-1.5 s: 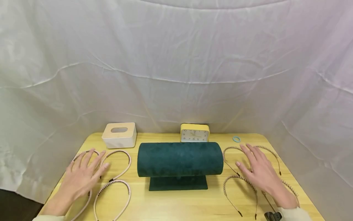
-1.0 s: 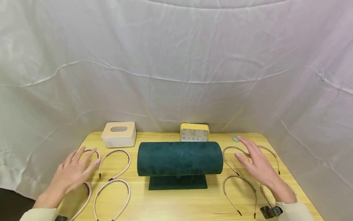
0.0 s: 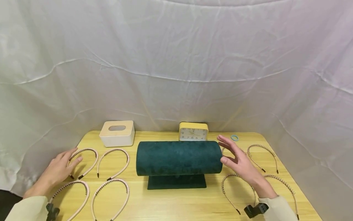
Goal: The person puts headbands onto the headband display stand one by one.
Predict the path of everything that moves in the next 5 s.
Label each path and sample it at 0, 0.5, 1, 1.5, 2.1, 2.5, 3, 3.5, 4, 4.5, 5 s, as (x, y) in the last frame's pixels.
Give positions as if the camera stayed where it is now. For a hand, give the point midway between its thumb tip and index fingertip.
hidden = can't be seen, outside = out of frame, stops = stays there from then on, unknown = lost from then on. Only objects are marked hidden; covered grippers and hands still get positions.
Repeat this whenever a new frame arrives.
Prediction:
pink toothed headband: (83, 161) (83, 161) (83, 162) (83, 162) (83, 161) (82, 162) (81, 161) (79, 159) (75, 153) (82, 148) (97, 150)
left hand: (80, 151) (78, 153) (74, 155) (70, 156) (71, 155) (70, 154) (69, 152) (67, 151) (66, 149) (74, 147) (88, 148)
right hand: (221, 147) (218, 149) (217, 149) (217, 149) (217, 149) (217, 149) (217, 149) (217, 149) (217, 149) (217, 150) (216, 152)

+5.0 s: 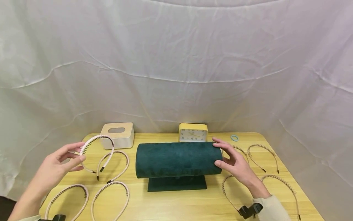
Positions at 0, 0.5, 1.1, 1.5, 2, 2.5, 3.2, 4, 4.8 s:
pink toothed headband: (97, 153) (110, 153) (117, 153) (121, 153) (127, 154) (131, 157) (137, 157) (135, 160) (140, 160)
left hand: (87, 150) (103, 152) (114, 154) (118, 156) (127, 157) (134, 159) (139, 161) (139, 159) (145, 161)

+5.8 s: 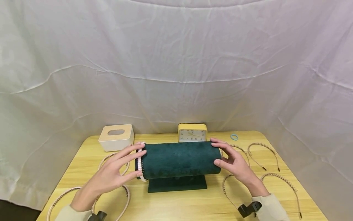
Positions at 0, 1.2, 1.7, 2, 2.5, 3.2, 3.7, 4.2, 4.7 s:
pink toothed headband: (140, 161) (152, 161) (158, 161) (161, 161) (163, 160) (165, 160) (168, 160) (172, 159) (174, 159)
left hand: (145, 162) (157, 162) (163, 162) (166, 162) (167, 161) (167, 160) (170, 160) (175, 160) (176, 159)

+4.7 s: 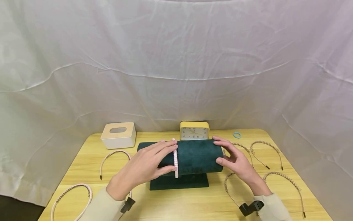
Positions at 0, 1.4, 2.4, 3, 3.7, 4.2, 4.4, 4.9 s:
left hand: (177, 158) (164, 156) (125, 146) (113, 148) (109, 154) (109, 156) stops

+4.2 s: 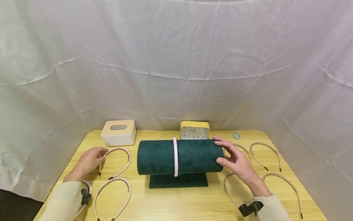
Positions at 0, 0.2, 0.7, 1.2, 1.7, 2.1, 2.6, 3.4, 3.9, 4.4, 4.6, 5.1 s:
pink toothed headband: (115, 161) (114, 163) (113, 162) (111, 161) (111, 161) (112, 160) (109, 161) (111, 159) (112, 154) stops
left hand: (108, 154) (108, 154) (106, 153) (102, 152) (101, 153) (103, 152) (102, 149) (104, 148) (104, 148) (107, 152) stops

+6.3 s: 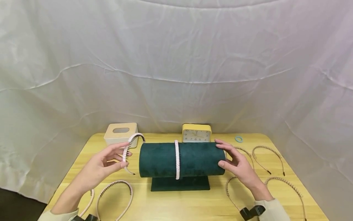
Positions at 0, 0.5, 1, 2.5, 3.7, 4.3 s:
pink toothed headband: (131, 152) (137, 154) (140, 158) (142, 160) (147, 160) (152, 160)
left hand: (129, 153) (138, 157) (141, 160) (143, 158) (149, 161) (155, 161)

